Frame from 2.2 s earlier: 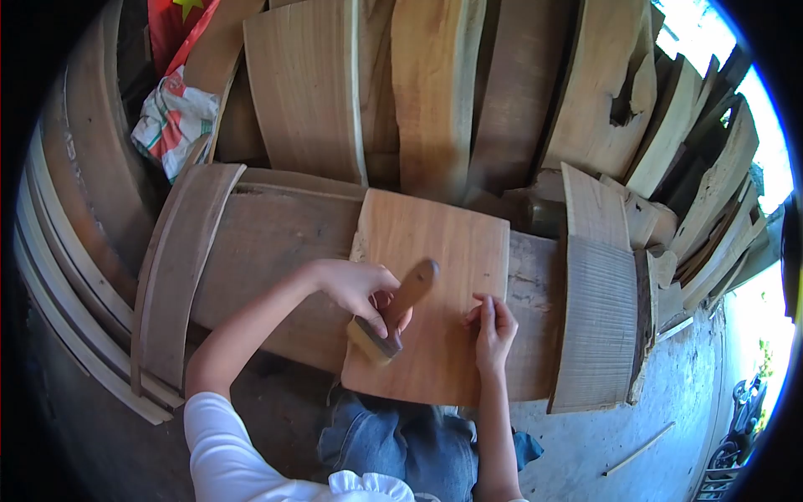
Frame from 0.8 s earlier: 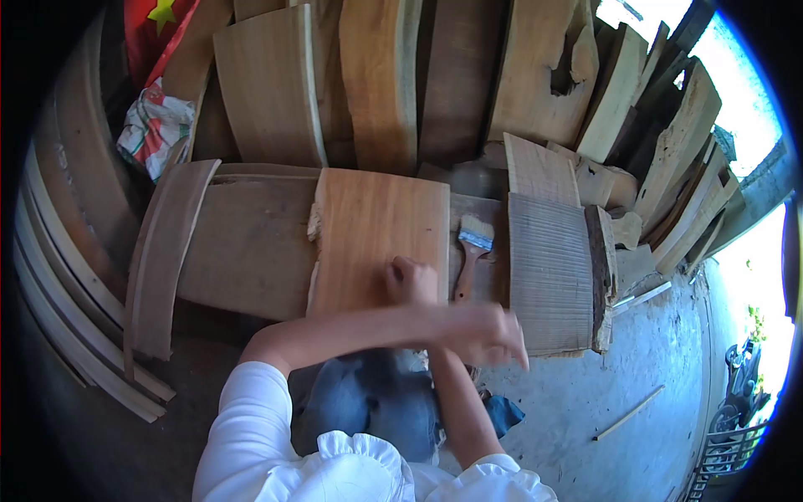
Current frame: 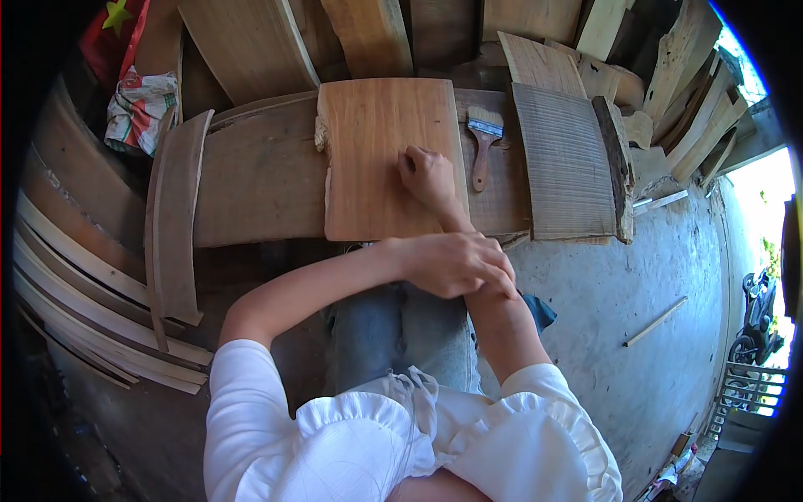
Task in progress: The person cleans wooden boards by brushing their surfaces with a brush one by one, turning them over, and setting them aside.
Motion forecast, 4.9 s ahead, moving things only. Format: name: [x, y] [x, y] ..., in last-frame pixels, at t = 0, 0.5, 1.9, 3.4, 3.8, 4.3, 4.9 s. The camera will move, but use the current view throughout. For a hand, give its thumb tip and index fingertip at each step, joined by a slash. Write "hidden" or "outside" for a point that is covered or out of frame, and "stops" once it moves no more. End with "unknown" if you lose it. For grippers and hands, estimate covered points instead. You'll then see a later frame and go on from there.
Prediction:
square orange-brown wooden board: [390, 158] [390, 158] [344, 152] [170, 183] stops
left hand: [474, 274]/[503, 289] [307, 205]/[312, 192] [306, 206]/[309, 189] [152, 232]/[163, 234] [148, 231]/[168, 248] [162, 241]/[167, 254] [181, 256]/[175, 262]
right hand: [402, 156]/[409, 161] [404, 156]/[410, 160] [367, 222]/[368, 238] [270, 287]/[277, 280] [277, 284]/[286, 275] [297, 218]/[291, 201] [540, 217]/[554, 241]

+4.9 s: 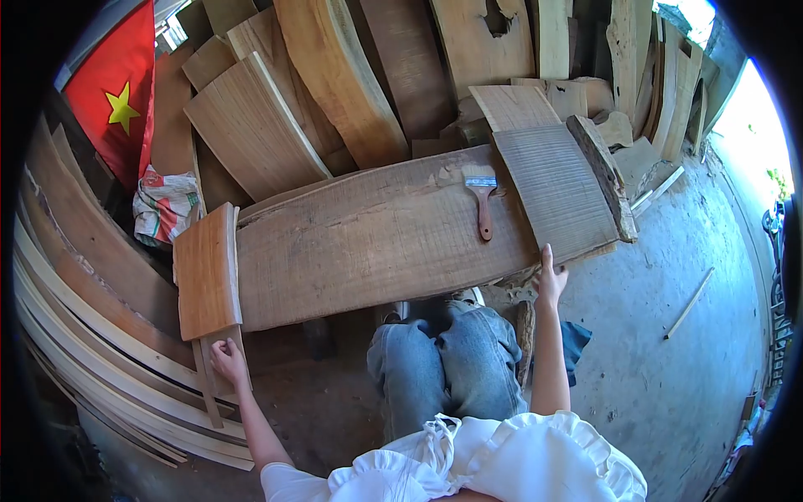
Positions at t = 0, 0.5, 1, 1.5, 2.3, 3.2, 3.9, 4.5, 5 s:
thin grey-brown saw-marked board: [557, 191] [558, 195] [561, 228] [407, 251] [378, 248] stops
left hand: [229, 340]/[224, 345] [227, 340]/[224, 345] [226, 341]/[219, 336] [325, 286]/[311, 273] [360, 277]/[334, 259] [356, 276]/[336, 257] [356, 275]/[336, 255] [350, 298]/[344, 264] [352, 298]/[340, 260]
right hand: [546, 247]/[565, 264] [552, 254]/[546, 261] [577, 298]/[575, 294] [493, 282]/[485, 281] [450, 260]/[479, 267] [526, 374]/[532, 370] [516, 385]/[524, 380] [502, 378]/[507, 370] [528, 360]/[532, 351]

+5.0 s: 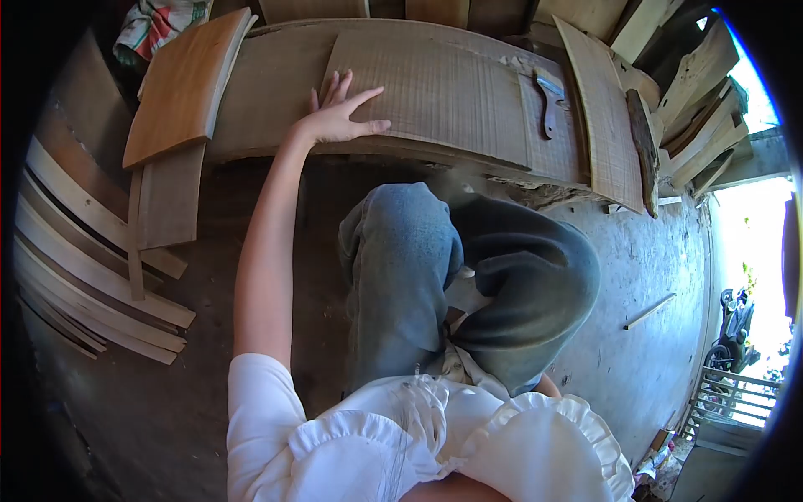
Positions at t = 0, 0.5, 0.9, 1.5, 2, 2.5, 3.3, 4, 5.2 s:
wooden-handled paintbrush: [550, 100] [550, 100] [551, 98] outside [363, 43] [536, 47] [565, 65] [385, 18] [562, 71]
thin grey-brown saw-marked board: [429, 98] [429, 98] [442, 116] [438, 123] [446, 127] [438, 129] [443, 129] [432, 106] [437, 102]
left hand: [386, 135]/[379, 90] [409, 157]/[400, 118] [426, 133]/[410, 113] [421, 100]/[405, 76] [419, 101]/[401, 79] [422, 100]/[401, 76] [416, 93]/[400, 60] [346, 94]/[330, 72] [352, 102]/[339, 65]
right hand: [524, 289]/[529, 281] [582, 181]/[583, 171] [537, 112]/[556, 115] outside [364, 28]/[369, 36] [527, 33]/[531, 33] [559, 47]/[563, 50] [389, 6]/[393, 18] [553, 55]/[557, 59]

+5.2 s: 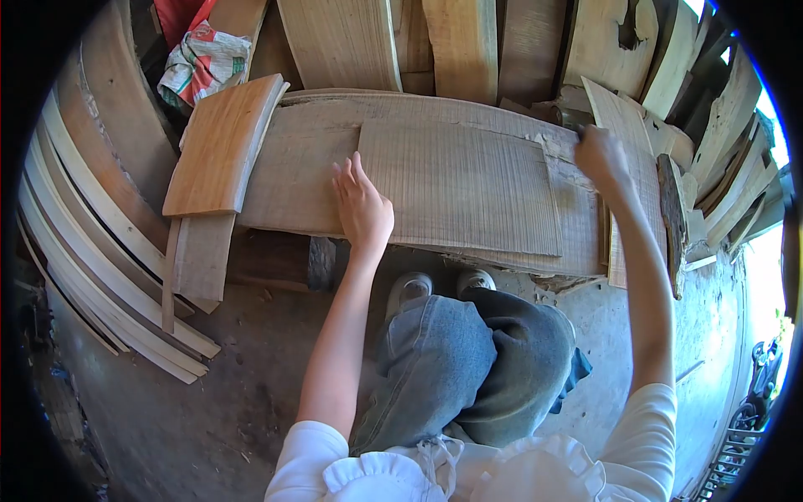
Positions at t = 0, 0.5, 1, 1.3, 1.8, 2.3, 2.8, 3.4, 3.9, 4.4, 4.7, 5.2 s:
wooden-handled paintbrush: [581, 153] [431, 173] [471, 152] [520, 168] [427, 170] [535, 130] [580, 156] [433, 132] [562, 122] [595, 144] [484, 127] [612, 137]
thin grey-brown saw-marked board: [458, 186] [458, 185] [460, 186] [458, 187] [459, 185] [467, 179] [468, 177] [470, 181] stops
left hand: [369, 191]/[355, 154] [371, 190]/[354, 154] [370, 187]/[359, 157] [369, 189]/[358, 159] [370, 190]/[360, 159] [391, 192]/[378, 162] [394, 189]/[378, 164] [392, 190]/[390, 164] unknown
right hand: [572, 135]/[578, 137] [441, 153]/[443, 158] [475, 147]/[475, 156] [530, 148]/[531, 161] [443, 151]/[441, 155] [537, 120]/[541, 127] [574, 133]/[581, 140] [452, 115]/[450, 122] [566, 115]/[570, 123] [593, 133]/[598, 138] [502, 115]/[496, 118] [614, 127]/[616, 135]

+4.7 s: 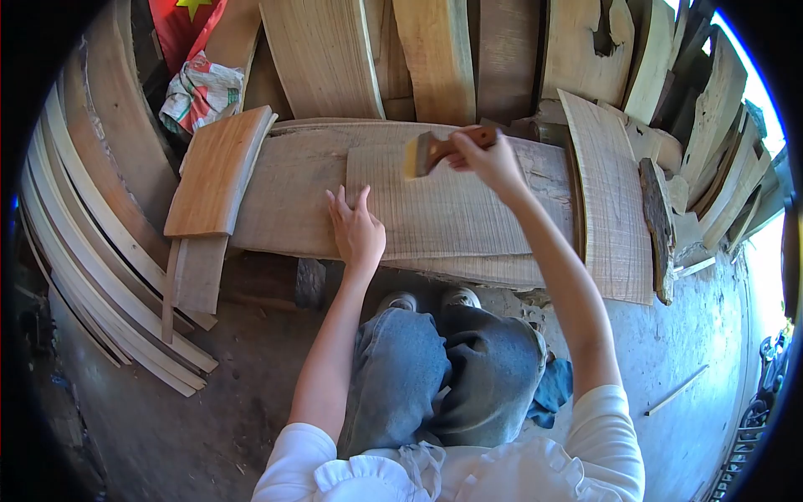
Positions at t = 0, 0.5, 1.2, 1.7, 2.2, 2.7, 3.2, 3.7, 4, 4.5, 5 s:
wooden-handled paintbrush: [445, 148] [580, 145] [469, 184] [398, 130] [409, 142] [334, 150] [422, 169] [405, 182] [436, 208] [295, 187] [394, 199]
left hand: [366, 211]/[363, 188] [365, 210]/[364, 187] [484, 176]/[476, 182] [415, 114]/[415, 120] [424, 129]/[426, 145] [345, 132]/[350, 132] [429, 156]/[431, 158] [417, 174]/[425, 165] [447, 201]/[454, 196] [306, 172]/[315, 170] [398, 212]/[385, 207]
right hand: [462, 135]/[458, 139] [580, 135]/[585, 143] [517, 167]/[505, 175] [516, 183]/[509, 191] [516, 183]/[510, 190] [515, 183]/[510, 191] [516, 184]/[510, 191] [516, 186]/[509, 193] [516, 188]/[509, 195] [516, 189]/[510, 196] [373, 189]/[383, 172]

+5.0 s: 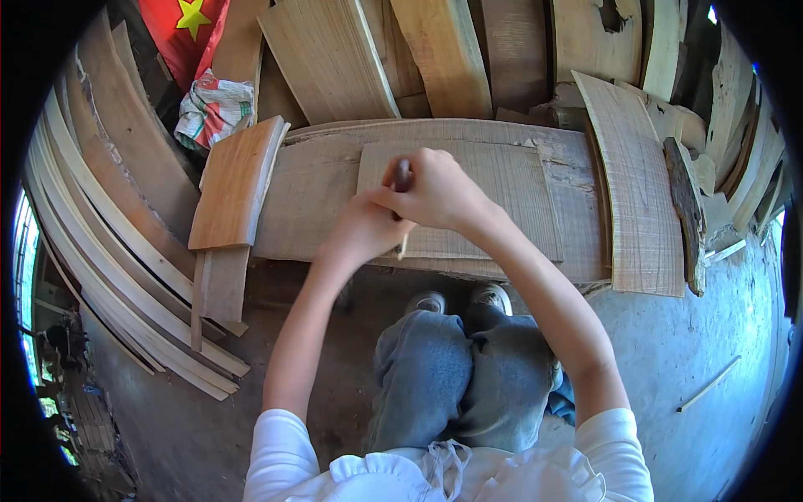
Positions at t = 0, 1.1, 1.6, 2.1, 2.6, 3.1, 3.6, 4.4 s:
wooden-handled paintbrush: [403, 201] [444, 190] [590, 190] [461, 181] [654, 162] [653, 216] stops
left hand: [410, 213]/[398, 209] [409, 202]/[399, 177] [403, 202]/[398, 178] [404, 201]/[398, 179] [401, 202]/[392, 182] [373, 223]/[380, 210] [366, 251]/[349, 246] [272, 222]/[279, 182]
right hand: [377, 194]/[388, 174] [462, 184]/[464, 180] [591, 169]/[594, 168] [484, 158]/[486, 163] [652, 177]/[650, 165] [627, 266]/[621, 242] [560, 264]/[567, 257] [638, 208]/[630, 177]

